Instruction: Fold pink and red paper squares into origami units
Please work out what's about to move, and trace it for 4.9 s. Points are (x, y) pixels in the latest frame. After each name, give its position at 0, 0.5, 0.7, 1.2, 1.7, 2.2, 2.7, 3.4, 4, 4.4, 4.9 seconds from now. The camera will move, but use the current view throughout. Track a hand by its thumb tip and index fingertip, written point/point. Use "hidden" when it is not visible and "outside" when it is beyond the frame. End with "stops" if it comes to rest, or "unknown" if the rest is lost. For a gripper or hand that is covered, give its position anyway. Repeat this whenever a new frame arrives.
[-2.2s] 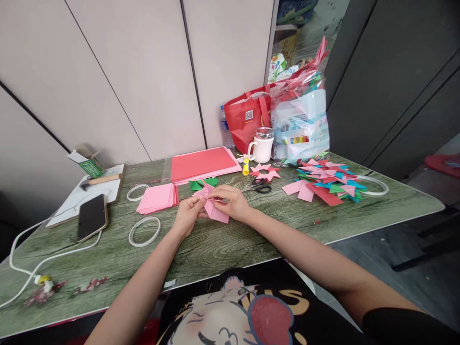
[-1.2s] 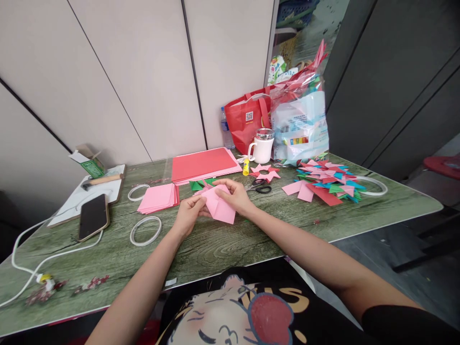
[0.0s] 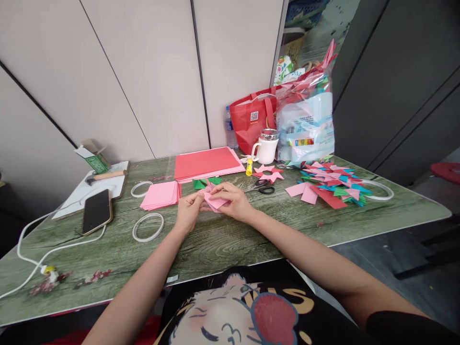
pink folded paper square: (214, 198) (219, 199) (219, 200) (217, 201) (218, 207) (217, 207) (218, 207) (217, 207) (218, 200) stops
left hand: (207, 194)/(212, 193) (209, 194)/(212, 189) (209, 195)/(212, 191) (206, 194)/(207, 194) (211, 199)/(212, 198) (212, 200)/(214, 200) (212, 199)/(212, 205) (211, 199)/(212, 204) (216, 202)/(217, 197) (215, 202)/(214, 205) (214, 200)/(212, 205)
right hand: (214, 206)/(208, 200) (217, 194)/(217, 192) (216, 195)/(217, 193) (218, 190)/(217, 192) (217, 195)/(216, 197) (216, 198)/(215, 199) (217, 193)/(218, 195) (217, 196)/(215, 194) (221, 189)/(219, 187) (218, 193)/(219, 188) (217, 195)/(217, 193)

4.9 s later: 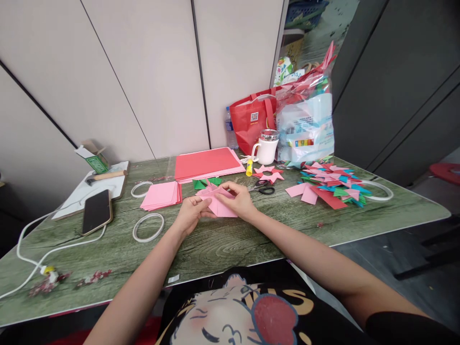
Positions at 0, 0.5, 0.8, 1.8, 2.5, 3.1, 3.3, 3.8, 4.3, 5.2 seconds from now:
pink folded paper square: (218, 203) (217, 201) (213, 195) (206, 195) (205, 190) stops
left hand: (214, 200)/(212, 205) (211, 198)/(212, 201) (207, 194)/(207, 190) (205, 196)/(204, 185) (207, 198)/(203, 182) (207, 196)/(206, 182) (213, 202)/(207, 183) stops
right hand: (218, 195)/(218, 193) (218, 194)/(218, 188) (219, 191)/(224, 190) (215, 206)/(212, 199) (215, 202)/(213, 196) (215, 196)/(218, 197) stops

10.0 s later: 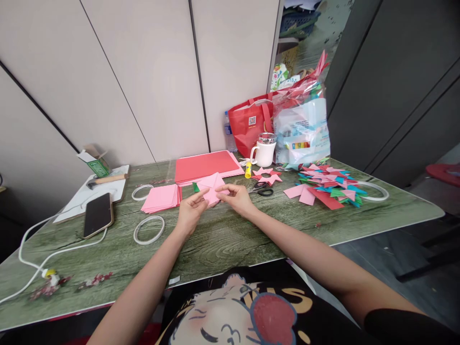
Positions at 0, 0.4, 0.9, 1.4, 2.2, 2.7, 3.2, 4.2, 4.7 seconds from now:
pink folded paper square: (212, 188) (213, 188) (213, 188) (212, 188) (212, 198) (212, 199) (212, 200) (214, 197) (215, 196)
left hand: (212, 202)/(209, 189) (212, 202)/(211, 191) (216, 204)/(210, 192) (214, 203)/(209, 190) (211, 201)/(206, 194) (212, 203)/(207, 200) (212, 204)/(205, 202) (207, 198)/(209, 195) (210, 200)/(211, 196)

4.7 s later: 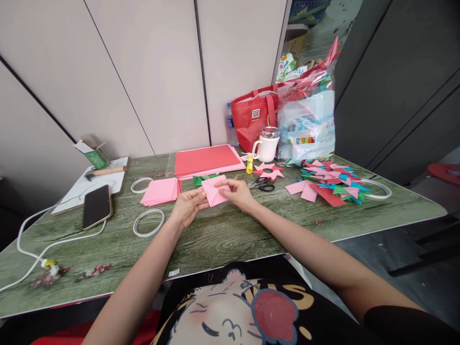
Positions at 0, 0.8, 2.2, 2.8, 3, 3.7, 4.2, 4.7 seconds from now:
left hand: (210, 194)/(211, 190) (210, 194)/(209, 195) (209, 191)/(209, 194) (209, 192)/(201, 178) (210, 193)/(208, 185) (206, 190)/(200, 177) (210, 193)/(209, 188) (209, 193)/(208, 188)

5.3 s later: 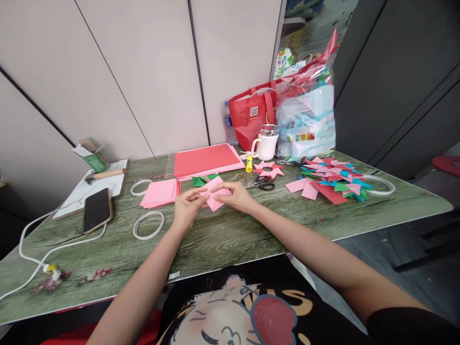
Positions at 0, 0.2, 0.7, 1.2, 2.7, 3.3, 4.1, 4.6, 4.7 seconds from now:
pink folded paper square: (215, 194) (215, 194) (214, 195) (214, 194) (220, 186) (218, 187) (222, 211) stops
left hand: (211, 197)/(208, 190) (210, 197)/(208, 189) (211, 197)/(204, 181) (208, 194)/(204, 198) (214, 196)/(215, 200) (218, 199)/(217, 200) (218, 207)/(216, 210) stops
right hand: (216, 198)/(212, 193) (216, 197)/(211, 193) (216, 198)/(211, 195) (216, 199)/(211, 195) (220, 188)/(218, 183) (218, 191)/(217, 185) (213, 201)/(211, 200) (215, 204)/(211, 199) (218, 201)/(212, 196)

